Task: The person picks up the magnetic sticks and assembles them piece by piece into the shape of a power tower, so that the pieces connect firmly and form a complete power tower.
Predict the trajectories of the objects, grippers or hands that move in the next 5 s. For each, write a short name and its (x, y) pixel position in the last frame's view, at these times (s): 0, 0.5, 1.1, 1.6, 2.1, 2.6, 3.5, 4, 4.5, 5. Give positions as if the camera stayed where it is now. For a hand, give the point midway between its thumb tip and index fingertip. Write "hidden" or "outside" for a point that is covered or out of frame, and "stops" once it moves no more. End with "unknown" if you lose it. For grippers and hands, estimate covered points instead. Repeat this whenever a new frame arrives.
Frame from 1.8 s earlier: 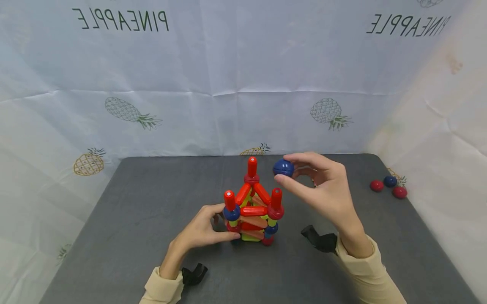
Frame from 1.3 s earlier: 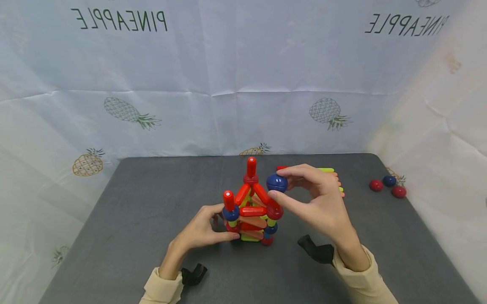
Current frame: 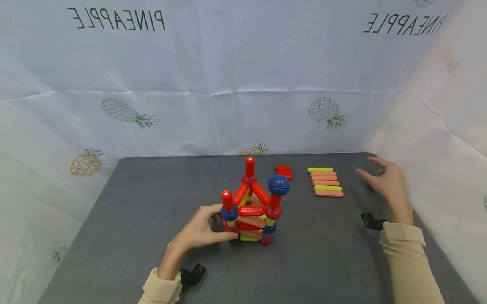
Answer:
red magnetic ball: (375, 183) (375, 182) (367, 181) (354, 153) (260, 182) (223, 185) stops
right hand: (367, 163) (376, 184) (367, 180) (353, 153) (256, 187) (214, 190) (215, 191) (235, 207) (373, 153) (400, 169)

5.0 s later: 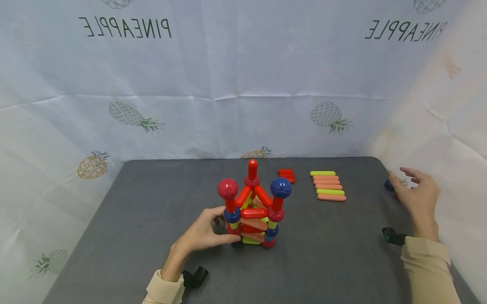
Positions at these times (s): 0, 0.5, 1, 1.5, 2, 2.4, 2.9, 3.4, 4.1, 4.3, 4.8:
red magnetic ball: (401, 196) (401, 196) (391, 182) (309, 142) (256, 152) (254, 154) stops
right hand: (402, 173) (406, 195) (393, 179) (311, 144) (256, 154) (253, 157) (253, 159) (272, 151) (322, 193) (326, 202) (326, 203)

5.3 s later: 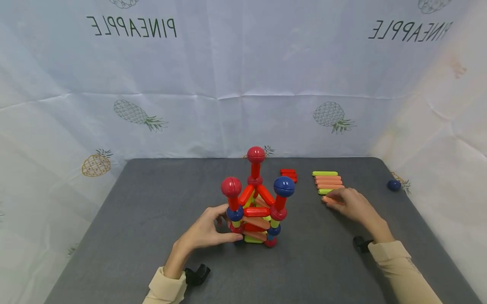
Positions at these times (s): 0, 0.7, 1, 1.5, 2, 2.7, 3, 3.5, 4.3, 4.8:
blue magnetic ball: (284, 187) (284, 187) (284, 187) (284, 187) (284, 187) (284, 187) (284, 187) (284, 187) (263, 195) (248, 198)
red magnetic ball: (231, 187) (231, 187) (231, 186) (231, 187) (233, 187) (234, 187) (233, 187) (233, 187) (227, 167) (236, 159)
red magnetic ball: (256, 155) (256, 155) (256, 155) (256, 155) (256, 155) (256, 155) (256, 155) (256, 155) (271, 156) (281, 167)
long orange magnetic stick: (332, 200) (332, 160) (289, 167) (253, 187) (254, 195) (254, 198) (253, 199) (256, 199) (242, 193) (239, 180)
left hand: (241, 229) (221, 191) (232, 186) (234, 187) (236, 187) (238, 189) (238, 194) (241, 213) (235, 194) (242, 184)
right hand: (327, 204) (332, 158) (286, 169) (249, 193) (251, 199) (249, 202) (248, 203) (309, 166) (327, 193) (328, 199)

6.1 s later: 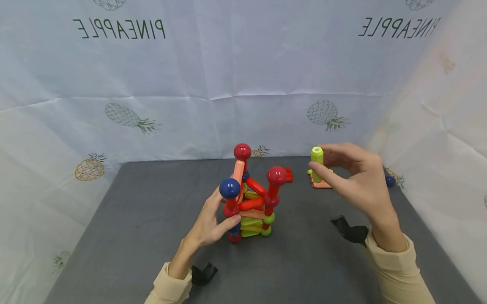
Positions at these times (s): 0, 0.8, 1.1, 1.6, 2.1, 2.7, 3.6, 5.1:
blue magnetic ball: (230, 188) (228, 186) (227, 186) (226, 185) (224, 184) (225, 185) (223, 180) (230, 159)
red magnetic ball: (242, 152) (247, 152) (247, 152) (247, 152) (247, 152) (247, 152) (251, 152) (271, 176)
red magnetic ball: (276, 176) (274, 183) (274, 183) (274, 183) hidden hidden (272, 184) (229, 200)
long orange magnetic stick: (238, 173) (241, 170) (241, 170) (241, 170) (241, 170) (241, 170) (242, 171) (249, 179)
long lime magnetic stick: (317, 164) (242, 182) (245, 188) (248, 192) (248, 191) (245, 193) (247, 194) (230, 179)
left hand: (239, 200) (223, 190) (222, 188) (227, 186) (225, 185) (225, 188) (235, 206) (238, 181)
right hand: (317, 162) (243, 187) (241, 194) (244, 196) (243, 195) (238, 197) (316, 166) (314, 188)

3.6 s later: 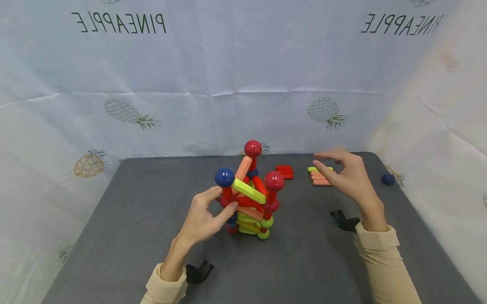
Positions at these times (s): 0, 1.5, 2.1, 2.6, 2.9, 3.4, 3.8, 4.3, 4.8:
blue magnetic ball: (224, 177) (231, 156) (244, 157) (245, 156) (248, 154) stops
red magnetic ball: (253, 149) (272, 173) (279, 184) (275, 181) (278, 190) hidden hidden hidden (278, 188)
red magnetic ball: (274, 182) (230, 197) (231, 196) (231, 194) (229, 190) (226, 186) (226, 187) (227, 191) (227, 191)
long orange magnetic stick: (243, 168) (251, 176) (258, 182) (258, 182) (255, 180) (257, 180) stops
long lime magnetic stick: (249, 191) (232, 176) (241, 181) (241, 181) (241, 180) (243, 178) stops
long orange magnetic stick: (323, 182) (317, 188) (314, 154) (278, 188) (253, 198) stops
left hand: (236, 203) (239, 179) (237, 174) (244, 214) (241, 212) (239, 208) (238, 208) (229, 193) (233, 210)
right hand: (317, 163) (314, 186) (313, 153) (283, 192) (251, 204) (243, 207) (243, 204) (243, 203) (277, 203)

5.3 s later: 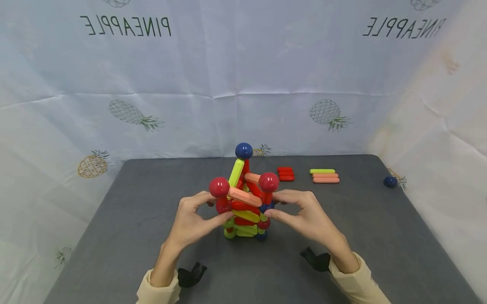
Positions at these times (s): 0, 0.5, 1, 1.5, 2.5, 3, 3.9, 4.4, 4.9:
blue magnetic ball: (243, 151) (243, 150) (243, 150) (243, 150) (243, 150) (243, 150) (243, 150) (254, 155) (257, 155)
red magnetic ball: (269, 182) (267, 182) (267, 182) (267, 182) (267, 182) (267, 182) (269, 182) (252, 196) (237, 192)
red magnetic ball: (219, 187) (217, 186) (217, 186) (217, 186) (218, 183) (217, 181) (218, 181) (212, 171) (213, 158)
long lime magnetic stick: (236, 174) (233, 169) (233, 169) (233, 169) (233, 169) (233, 169) (234, 166) (240, 168) (240, 163)
long orange magnetic stick: (245, 197) (240, 195) (240, 195) (240, 195) (240, 195) (240, 195) (243, 194) (231, 195) (224, 184)
short red magnetic stick: (287, 178) (287, 178) (286, 179) (286, 170) (236, 174) (235, 175) (241, 178) (232, 179) (226, 170)
left hand: (228, 210) (226, 208) (226, 208) (215, 190) (220, 186) (220, 185) (232, 205) (226, 198) (222, 187)
right hand: (267, 211) (287, 178) (288, 184) (287, 171) (239, 181) (237, 186) (283, 170) (285, 180) (284, 182)

